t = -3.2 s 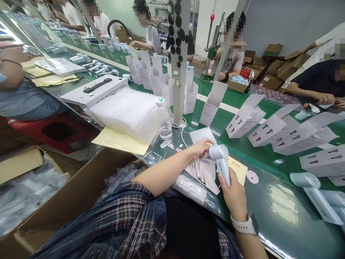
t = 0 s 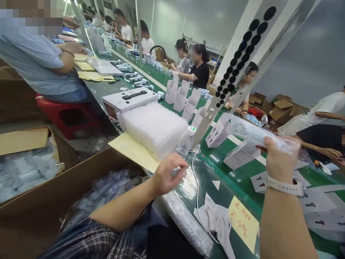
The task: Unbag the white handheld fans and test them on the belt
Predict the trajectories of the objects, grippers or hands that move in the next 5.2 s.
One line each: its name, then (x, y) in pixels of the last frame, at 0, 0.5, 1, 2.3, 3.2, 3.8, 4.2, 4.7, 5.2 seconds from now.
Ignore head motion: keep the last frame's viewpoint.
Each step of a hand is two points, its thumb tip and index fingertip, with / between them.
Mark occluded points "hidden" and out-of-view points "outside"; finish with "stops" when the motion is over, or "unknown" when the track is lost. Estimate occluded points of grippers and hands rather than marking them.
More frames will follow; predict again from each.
pale blue-white handheld fan: (259, 135) (242, 126) (234, 122) hidden hidden hidden hidden hidden hidden
pale blue-white handheld fan: hidden hidden hidden outside (225, 200) (233, 201) (229, 201) (225, 200) (244, 213)
clear bubble wrap bag: (258, 135) (241, 126) (233, 122) hidden hidden hidden hidden hidden hidden
clear bubble wrap bag: hidden hidden hidden hidden (201, 164) (231, 162) (216, 167) (203, 165) (228, 175)
left hand: (184, 168)/(188, 168) (153, 145)/(153, 143) (159, 148)/(157, 145) unknown
right hand: (261, 138)/(276, 138) (250, 127)/(265, 127) (228, 126)/(241, 123) outside (223, 212)/(226, 205) (241, 209)/(239, 208) unknown

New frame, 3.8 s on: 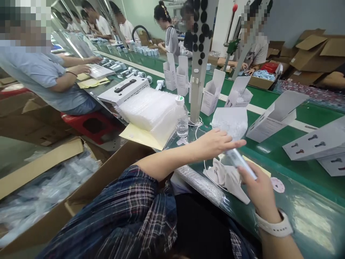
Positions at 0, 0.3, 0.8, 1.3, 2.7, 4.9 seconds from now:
pale blue-white handheld fan: (236, 158) (234, 160) (232, 162) (247, 166) hidden hidden
clear bubble wrap bag: (230, 124) (215, 132) (207, 136) (227, 136) (241, 144) hidden
left hand: (221, 144)/(239, 143) (226, 142)/(238, 131) (221, 143)/(226, 134) (233, 153)/(261, 154) (306, 174)/outside (156, 106)/(149, 105)

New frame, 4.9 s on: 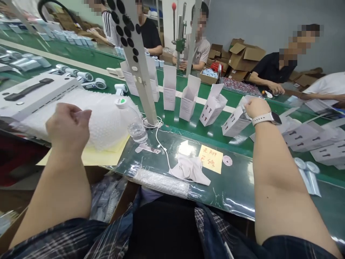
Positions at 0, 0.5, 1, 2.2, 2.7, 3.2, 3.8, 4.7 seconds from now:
pale blue-white handheld fan: (303, 174) (303, 174) (303, 174) (303, 174) (303, 174) (253, 176) (195, 158) (193, 158)
clear bubble wrap bag: hidden hidden hidden hidden hidden (191, 136) (185, 135) (193, 127)
left hand: (92, 115)/(81, 115) (95, 119)/(91, 119) (93, 119)/(89, 119) unknown

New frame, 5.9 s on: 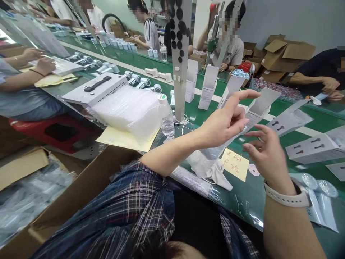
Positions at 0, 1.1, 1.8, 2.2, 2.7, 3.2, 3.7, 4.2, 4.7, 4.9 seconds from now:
pale blue-white handheld fan: (218, 144) hidden (299, 102) (301, 100) (293, 110) hidden hidden hidden hidden hidden
pale blue-white handheld fan: (311, 197) (311, 197) (311, 197) (311, 197) (311, 197) (311, 197) (311, 197) (300, 189) (236, 169) (233, 159)
clear bubble wrap bag: (218, 142) hidden (306, 105) (307, 103) (295, 111) hidden hidden hidden hidden hidden
clear bubble wrap bag: hidden hidden hidden hidden hidden hidden hidden (149, 95) (200, 132) (199, 133)
left hand: (247, 121)/(258, 97) (239, 156)/(257, 158) (195, 148)/(201, 144) (195, 148)/(200, 143) (195, 149)/(201, 143) (189, 145)/(193, 142) (138, 125)/(132, 122) (158, 99)/(151, 104) (210, 152)/(209, 152) (212, 152)/(211, 154)
right hand: (238, 140)/(248, 133) (243, 144)/(239, 142) (304, 121)/(310, 111) (307, 118)/(311, 110) (307, 105)/(306, 107) (279, 108)/(282, 113) (344, 143)/(343, 139) (287, 194)/(297, 201) (237, 178)/(239, 177) (231, 169)/(232, 168)

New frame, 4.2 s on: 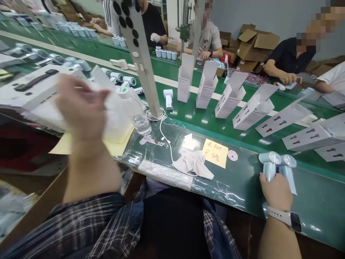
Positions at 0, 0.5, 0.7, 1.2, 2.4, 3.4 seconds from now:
pale blue-white handheld fan: (270, 167) (216, 159) (211, 150) (195, 145) (200, 131) (237, 69)
clear bubble wrap bag: (102, 90) (179, 127) (178, 128) (168, 127) (205, 128) (245, 78)
left hand: (115, 93)/(109, 100) (191, 146)/(191, 146) (193, 146)/(193, 147) (185, 131)/(187, 125) (200, 102)/(195, 92) (196, 151)/(198, 147)
right hand: (261, 173)/(269, 177) (218, 167)/(220, 165) (210, 159)/(213, 158) (198, 154)/(200, 147) (217, 133)/(220, 131) (246, 86)/(255, 80)

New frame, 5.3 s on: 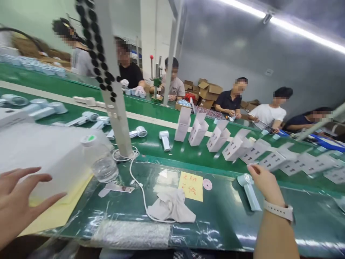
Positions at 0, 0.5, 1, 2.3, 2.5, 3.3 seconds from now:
pale blue-white handheld fan: (249, 191) (246, 189) (205, 183) (183, 187) (179, 190) (186, 176)
clear bubble wrap bag: hidden hidden hidden (151, 175) (148, 176) (175, 148)
right hand: (246, 167)/(245, 169) (239, 198)/(245, 199) (208, 194)/(209, 191) (188, 197)/(192, 189) (184, 200)/(187, 190) (183, 180)/(188, 180)

